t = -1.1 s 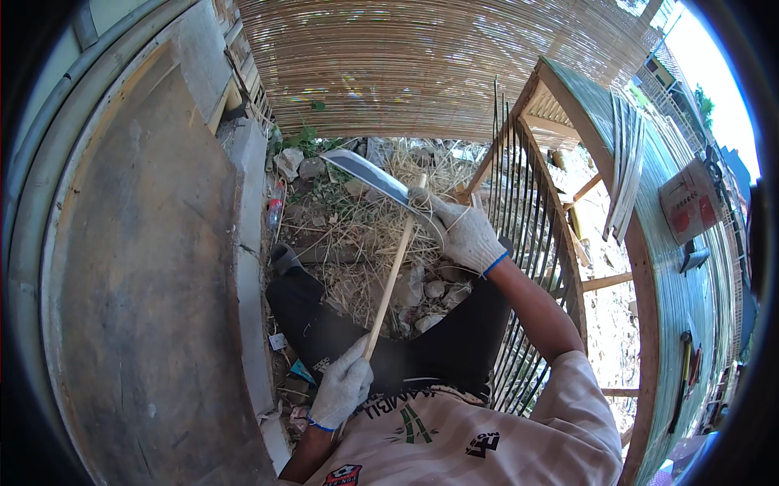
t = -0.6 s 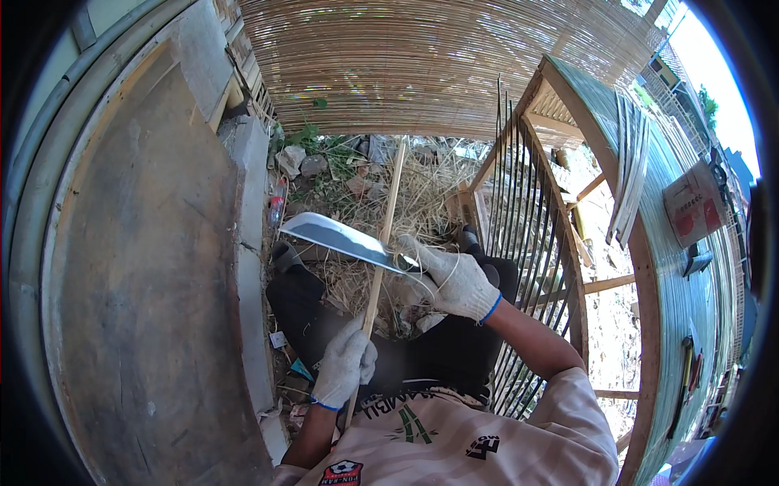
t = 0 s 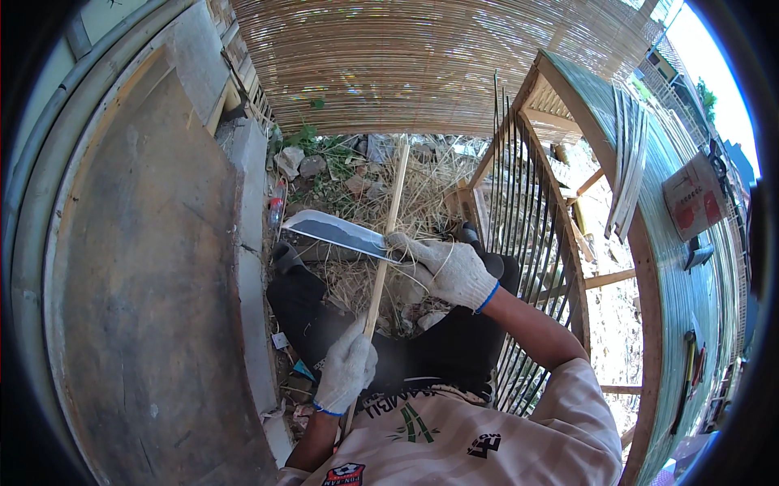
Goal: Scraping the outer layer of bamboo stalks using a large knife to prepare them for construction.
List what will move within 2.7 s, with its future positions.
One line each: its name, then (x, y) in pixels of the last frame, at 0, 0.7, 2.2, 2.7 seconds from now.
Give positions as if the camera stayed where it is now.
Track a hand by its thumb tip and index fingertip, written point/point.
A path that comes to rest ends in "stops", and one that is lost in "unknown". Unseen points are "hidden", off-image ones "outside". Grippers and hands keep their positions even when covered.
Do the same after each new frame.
large steel knife: (346, 236) (364, 217) (327, 291) (365, 209)
thin bamboo strip: (381, 272) (365, 275) (377, 274) (385, 302)
left hand: (365, 339)/(366, 315) (355, 335)/(368, 317) (360, 337)/(381, 318) (358, 365)/(380, 351)
right hand: (408, 268)/(396, 235) (418, 265)/(416, 225) (394, 312)/(380, 274) (418, 251)/(411, 215)

